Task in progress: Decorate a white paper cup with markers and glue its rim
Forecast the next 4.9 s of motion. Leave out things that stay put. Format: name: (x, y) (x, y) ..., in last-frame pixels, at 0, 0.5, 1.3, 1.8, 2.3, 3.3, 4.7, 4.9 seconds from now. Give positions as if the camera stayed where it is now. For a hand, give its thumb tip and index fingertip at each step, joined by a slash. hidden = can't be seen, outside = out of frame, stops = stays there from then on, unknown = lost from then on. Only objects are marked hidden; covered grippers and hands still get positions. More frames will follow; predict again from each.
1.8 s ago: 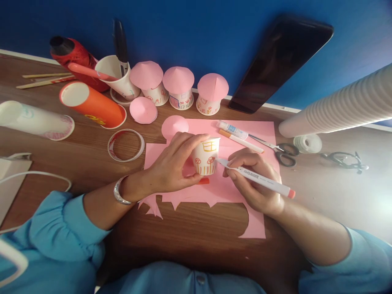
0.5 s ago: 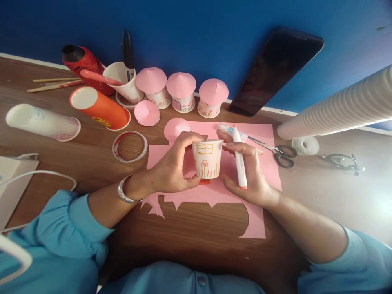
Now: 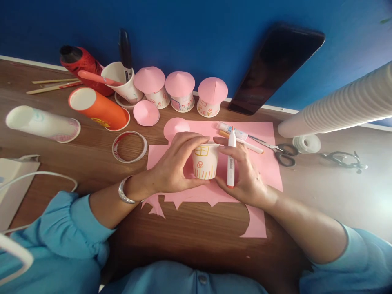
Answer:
white marker with red end: (232, 158) (253, 160) (259, 177) (257, 181) (255, 182) stops
right hand: (214, 174)/(216, 152) (223, 168)/(233, 139) (233, 170)/(237, 170) (233, 174)/(235, 175) (230, 177)/(232, 177) (229, 176)/(231, 176) stops

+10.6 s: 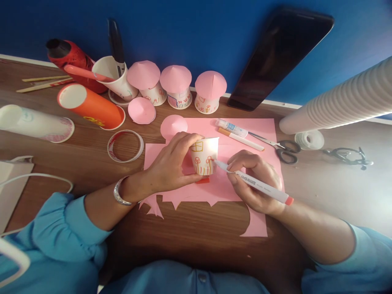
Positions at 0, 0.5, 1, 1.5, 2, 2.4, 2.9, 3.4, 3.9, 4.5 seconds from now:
white marker with red end: (254, 182) (255, 183) (253, 184) (263, 157) (262, 151) (261, 153) (261, 159) (256, 180) (251, 184) (248, 194)
left hand: (207, 176)/(206, 141) (207, 176)/(205, 141) (205, 175)/(205, 141) (205, 173)/(210, 135) (204, 170)/(211, 134) (209, 184)/(213, 136) (209, 185)/(207, 140) (209, 181)/(204, 140) (209, 180)/(205, 141) (212, 180)/(208, 142)
right hand: (230, 173)/(232, 175) (230, 173)/(230, 177) (229, 176)/(229, 178) (244, 153)/(241, 150) (248, 148)/(244, 145) (248, 153)/(242, 147) (242, 158)/(240, 155) (229, 174)/(233, 174) (227, 177)/(227, 175) (224, 181)/(222, 181)

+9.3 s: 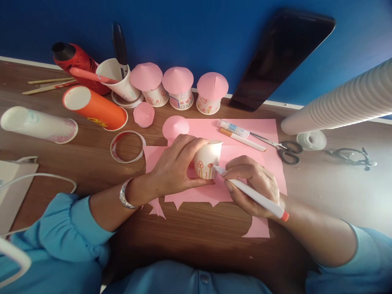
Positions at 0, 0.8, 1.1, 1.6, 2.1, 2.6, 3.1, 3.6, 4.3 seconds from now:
white marker with red end: (251, 193) (252, 193) (252, 194) (252, 195) (251, 195) (263, 179) (266, 176) (263, 186) (258, 187)
left hand: (214, 179)/(211, 143) (214, 178)/(211, 142) (214, 179)/(210, 143) (213, 179)/(210, 142) (215, 179)/(210, 142) (214, 182)/(212, 139) (210, 177)/(212, 139) (208, 177)/(209, 137) (209, 172)/(212, 133)
right hand: (228, 179)/(224, 181) (229, 180)/(225, 182) (229, 179)/(225, 182) (228, 181)/(225, 185) (227, 181)/(222, 183) (238, 172)/(240, 167) (243, 174)/(237, 166) (234, 177)/(234, 177) (232, 176)/(231, 178)

